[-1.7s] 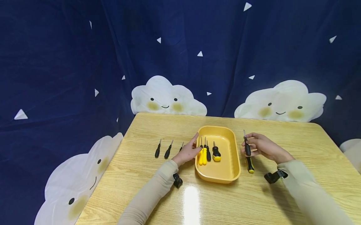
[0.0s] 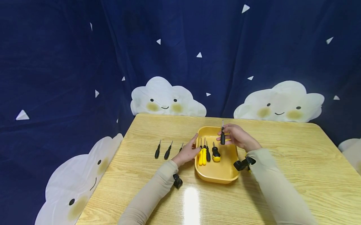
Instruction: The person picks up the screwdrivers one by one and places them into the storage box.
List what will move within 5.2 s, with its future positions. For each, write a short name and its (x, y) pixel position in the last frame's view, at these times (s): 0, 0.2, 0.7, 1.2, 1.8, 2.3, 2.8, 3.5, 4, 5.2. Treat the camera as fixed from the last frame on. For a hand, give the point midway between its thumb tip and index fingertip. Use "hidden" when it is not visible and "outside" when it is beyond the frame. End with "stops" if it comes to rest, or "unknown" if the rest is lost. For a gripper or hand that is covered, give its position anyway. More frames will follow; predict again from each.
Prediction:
black-handled screwdriver: (223, 136) (221, 136) (216, 140) (216, 144) (217, 147) (219, 147) (219, 148) (218, 151) stops
right hand: (224, 129) (222, 131) (217, 134) (217, 139) (216, 145) (219, 145) (219, 145) (219, 148) (220, 146) (223, 138)

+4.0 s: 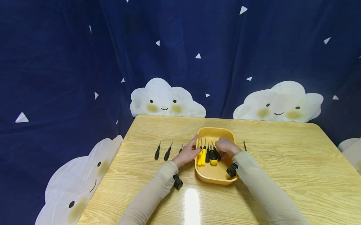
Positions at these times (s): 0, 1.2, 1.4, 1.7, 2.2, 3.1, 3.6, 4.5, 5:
long yellow and black screwdriver: (245, 146) (245, 146) (245, 146) (245, 146) (245, 146) (246, 159) (245, 158) (248, 159) (248, 159)
right hand: (220, 147) (222, 139) (227, 137) (233, 136) (244, 143) (249, 159) (249, 159) (251, 159) (250, 157)

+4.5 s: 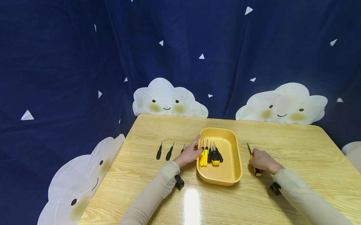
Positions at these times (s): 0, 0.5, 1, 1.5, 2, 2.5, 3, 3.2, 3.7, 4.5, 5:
long yellow and black screwdriver: (253, 162) (253, 161) (251, 157) (248, 154) (244, 150) (240, 146) (234, 142) (231, 141) (224, 140) (218, 141) (216, 144)
right hand: (253, 161) (252, 158) (250, 154) (248, 149) (243, 146) (239, 142) (233, 138) (230, 137) (224, 136) (217, 137) (214, 141)

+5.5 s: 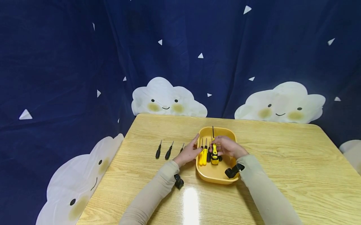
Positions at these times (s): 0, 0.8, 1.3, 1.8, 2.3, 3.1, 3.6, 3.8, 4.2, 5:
long yellow and black screwdriver: (214, 146) (214, 149) (208, 151) stops
left hand: (202, 140) (202, 141) (202, 141) (202, 141) (202, 140) (199, 136) (186, 138) (179, 139) (166, 141) (163, 146)
right hand: (213, 142) (213, 145) (214, 145) (214, 145) (215, 143) (227, 138) (234, 140) (236, 142) (236, 146) (237, 148)

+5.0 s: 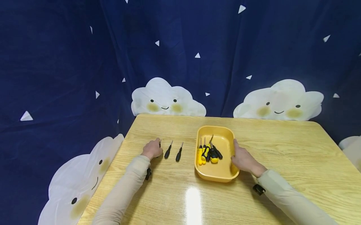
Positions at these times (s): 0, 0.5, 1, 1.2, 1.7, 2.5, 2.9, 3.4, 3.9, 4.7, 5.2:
small black screwdriver: (159, 146) (160, 146) (161, 145) (161, 143) (161, 138) (170, 138) (175, 145) (181, 144) (190, 143) (204, 140) (211, 139)
left hand: (162, 145) (163, 147) (163, 146) (162, 146) (162, 141) (174, 138) (180, 138) (186, 139) (196, 138) (210, 135) (216, 134)

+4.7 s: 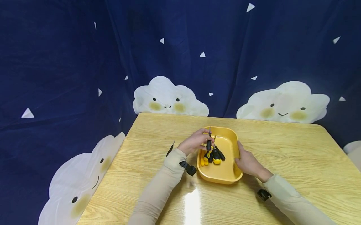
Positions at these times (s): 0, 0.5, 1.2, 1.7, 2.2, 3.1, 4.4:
small black screwdriver: (209, 142) (215, 141) (222, 144) (225, 146) (225, 148) (226, 151) (230, 154)
left hand: (214, 136) (220, 135) (226, 138) (229, 141) (228, 144) (229, 147) (229, 147)

